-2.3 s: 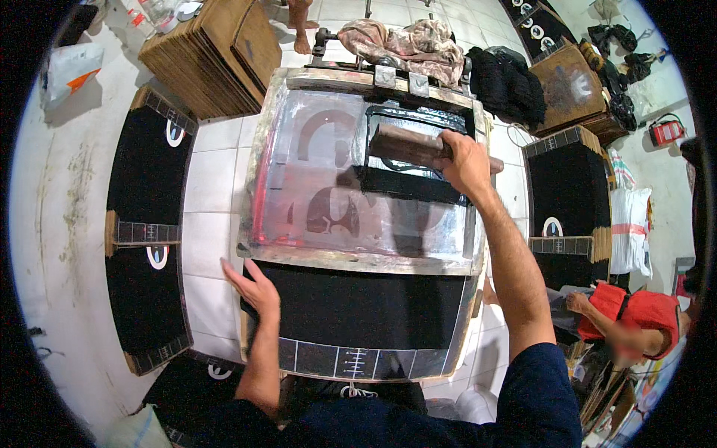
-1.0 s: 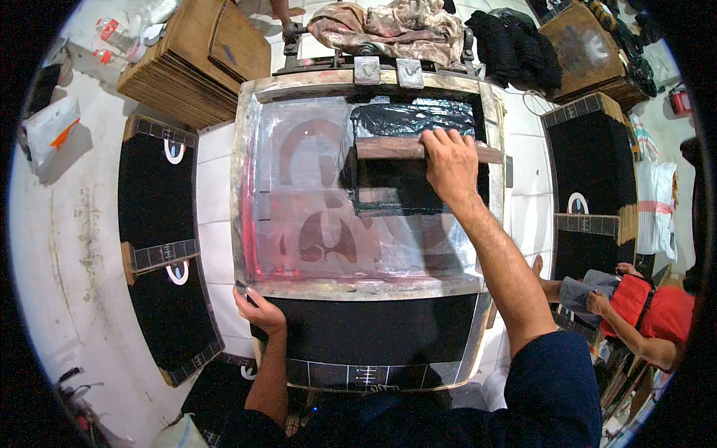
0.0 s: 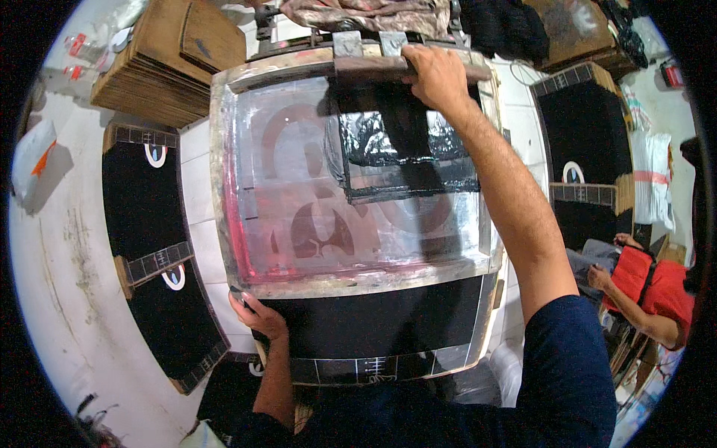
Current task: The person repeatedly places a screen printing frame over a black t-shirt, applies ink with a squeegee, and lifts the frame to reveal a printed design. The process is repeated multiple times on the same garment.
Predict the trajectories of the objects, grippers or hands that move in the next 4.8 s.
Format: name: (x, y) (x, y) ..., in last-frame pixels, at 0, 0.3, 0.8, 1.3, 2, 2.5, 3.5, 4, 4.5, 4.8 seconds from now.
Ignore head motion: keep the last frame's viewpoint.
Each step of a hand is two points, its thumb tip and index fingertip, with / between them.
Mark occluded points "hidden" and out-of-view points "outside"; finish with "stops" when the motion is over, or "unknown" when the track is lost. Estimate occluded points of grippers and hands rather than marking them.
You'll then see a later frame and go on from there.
wooden squeegee: (409, 71) (422, 143) (424, 191) (427, 173) outside stops
hinged screen printing frame: (356, 174) (359, 173) (358, 181) (352, 183) (355, 183) (354, 36) outside outside outside outside
board with black t-shirt: hidden hidden hidden hidden hidden hidden (245, 260) (117, 391) (246, 320) (357, 283)
left hand: (243, 293)/(230, 289) (241, 293)/(231, 289) (276, 289)/(222, 277) (267, 296)/(204, 287) (271, 294)/(199, 282) (194, 266)/(178, 257) (254, 326)/(255, 321) (138, 445)/(142, 440) (209, 368)/(218, 378) (274, 338)/(254, 332)
right hand: (416, 78)/(409, 60) (431, 143)/(421, 125) (436, 179)/(429, 167) (441, 165)/(440, 143) (439, 131)/(455, 105) (654, 66)/(627, 54) unknown

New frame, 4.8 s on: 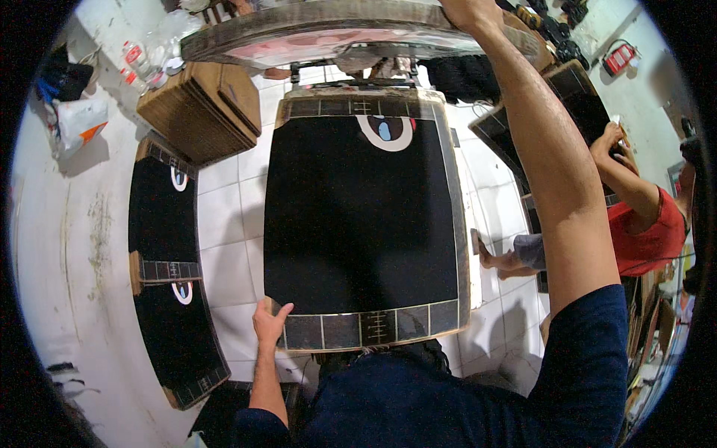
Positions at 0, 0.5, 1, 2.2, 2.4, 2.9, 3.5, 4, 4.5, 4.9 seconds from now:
wooden squeegee: (388, 45) (388, 45) (388, 45) (389, 92) (396, 113) (386, 89) (404, 130) (405, 119) (382, 82) (401, 41)
hinged screen printing frame: (353, 39) (345, 32) (370, 65) (357, 176) (359, 173) (355, 174) (358, 168) (358, 166) (351, 168) (352, 138)
board with black t-shirt: (364, 218) (370, 213) (389, 206) stops
left hand: (289, 307)/(269, 306) (297, 300)/(269, 298) (277, 236)/(256, 223) (270, 252)/(254, 255) (271, 251)/(255, 253) (269, 251)/(253, 254) (300, 246)/(259, 240) (294, 247)/(255, 235) (294, 249)/(252, 242) (294, 220)/(230, 207)
right hand: outside outside (439, 25)/(444, 31) (391, 104)/(388, 95) (401, 138)/(399, 128) (393, 108)/(388, 94) (410, 159)/(405, 152) (408, 147)/(404, 131) (389, 96)/(386, 78) (409, 176)/(417, 156)

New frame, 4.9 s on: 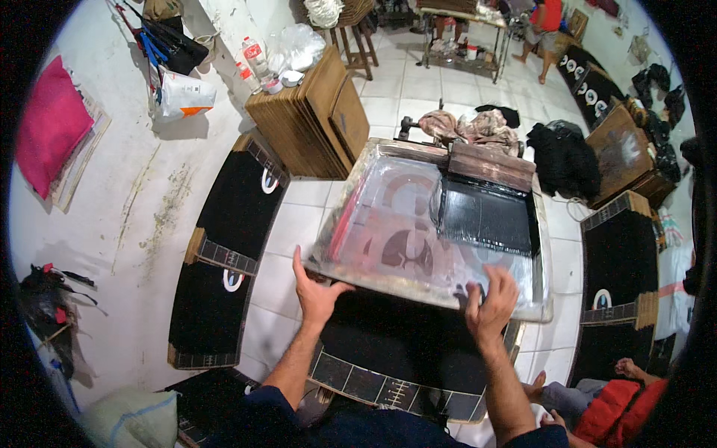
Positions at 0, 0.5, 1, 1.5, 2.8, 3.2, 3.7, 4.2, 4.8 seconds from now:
wooden squeegee: (491, 168) (491, 168) (491, 168) (491, 168) (491, 168) (491, 168) (491, 168) (491, 168) (488, 188)
hinged screen printing frame: (435, 224) (468, 122) (469, 110) (455, 102) (450, 117) (447, 123) (472, 150) (441, 240) (436, 247)
board with black t-shirt: hidden hidden (348, 296) (208, 285) (424, 297) (423, 298) (416, 351) stops
left hand: (353, 281)/(299, 246) (326, 351)/(328, 352) (323, 358)/(322, 355) (147, 342)/(148, 343) (324, 347)/(310, 338) (322, 342)/(305, 330) (330, 314)/(314, 293) (329, 275)/(343, 286) (355, 304)/(315, 280)
right hand: (473, 282)/(488, 266) (555, 89)/(566, 98) (567, 69)/(573, 78) (545, 59)/(558, 63) (540, 46)/(551, 53) (531, 39)/(550, 47) (531, 113)/(542, 112) (474, 259)/(487, 240) (485, 207)/(488, 193)

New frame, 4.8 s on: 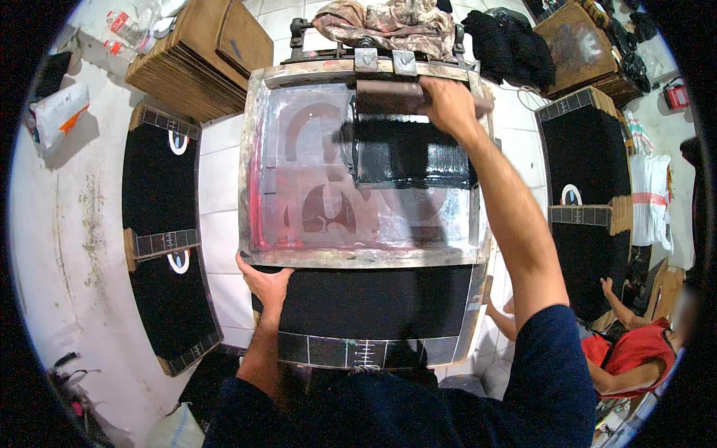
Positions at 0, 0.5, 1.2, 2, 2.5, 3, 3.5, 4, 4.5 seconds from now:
wooden squeegee: (420, 97) (415, 158) (414, 93) (417, 80) (433, 173) (440, 145) (420, 80) (443, 78) hidden
hinged screen printing frame: (367, 168) (366, 168) (366, 170) (364, 169) (369, 165) (370, 168) (368, 173) (375, 179) (357, 5)
left hand: (291, 261)/(238, 251) (295, 261)/(240, 250) (291, 266)/(237, 255) (292, 267)/(237, 255) (292, 263)/(238, 250) (285, 264)/(233, 251) (284, 269)/(230, 254) (275, 266)/(197, 237) (280, 298)/(283, 300)
right hand: (421, 110)/(424, 92) (424, 163)/(425, 149) (427, 106)/(420, 93) (422, 93)/(418, 76) (431, 176)/(426, 168) (434, 152)/(434, 131) (420, 85)/(418, 62) (444, 236)/(472, 208) unknown

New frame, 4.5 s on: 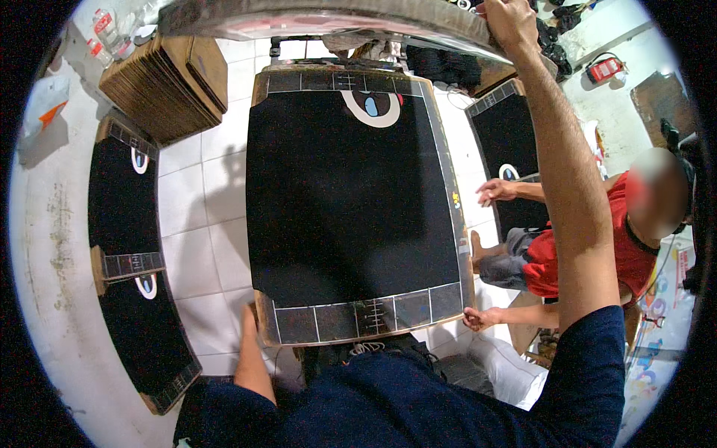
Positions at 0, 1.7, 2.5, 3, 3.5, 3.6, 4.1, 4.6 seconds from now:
wooden squeegee: (400, 68) (400, 68) (400, 68) (400, 68) (400, 68) (400, 68) (400, 68) (362, 86)
hinged screen printing frame: (347, 20) hidden (323, 31) (307, 27) (289, 23) (306, 26) (344, 144) (324, 159)
board with black t-shirt: hidden (148, 326) (335, 218) (333, 212) (335, 207) (336, 206) (353, 267) (353, 267)
left hand: (257, 299)/(260, 302) outside (261, 302)/(245, 299) (257, 295)/(236, 293) (259, 292)/(233, 287) (254, 286)/(225, 278) (215, 218)/(234, 217) (263, 240)/(216, 244)

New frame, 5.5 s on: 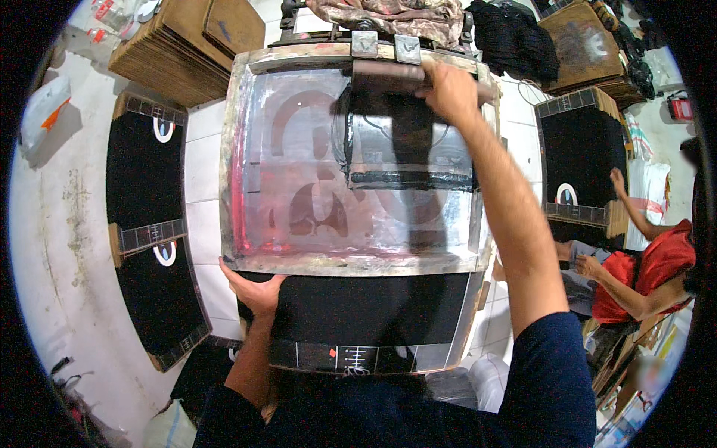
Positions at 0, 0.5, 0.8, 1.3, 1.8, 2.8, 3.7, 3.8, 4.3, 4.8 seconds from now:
wooden squeegee: (419, 81) (414, 71) (411, 155) (410, 98) (412, 177) (400, 68) hidden hidden hidden hidden
hinged screen printing frame: (358, 162) (350, 167) (347, 163) (347, 171) (351, 155) (351, 165) (562, 47) (569, 67) (494, 32) outside
board with black t-shirt: (367, 314) (367, 314) (367, 314) (367, 314) (367, 314) (367, 314) (362, 218) (357, 209) (294, 243) (189, 307)
left hand: (285, 267)/(219, 258) (284, 268)/(221, 258) (289, 267)/(223, 258) (287, 270)/(223, 260) (278, 260)/(223, 247) (270, 268)/(216, 250) (248, 228)/(235, 233) (235, 218)/(232, 229) (181, 295)/(200, 312) (181, 416)/(194, 408)
right hand: (425, 90)/(423, 71) (427, 75)/(426, 59) (440, 153)/(435, 138) (437, 109)/(434, 93) (439, 172)/(431, 160) (431, 64)/(439, 34) (609, 65)/(594, 31) (543, 255)/(551, 180) (469, 392)/(502, 313) unknown

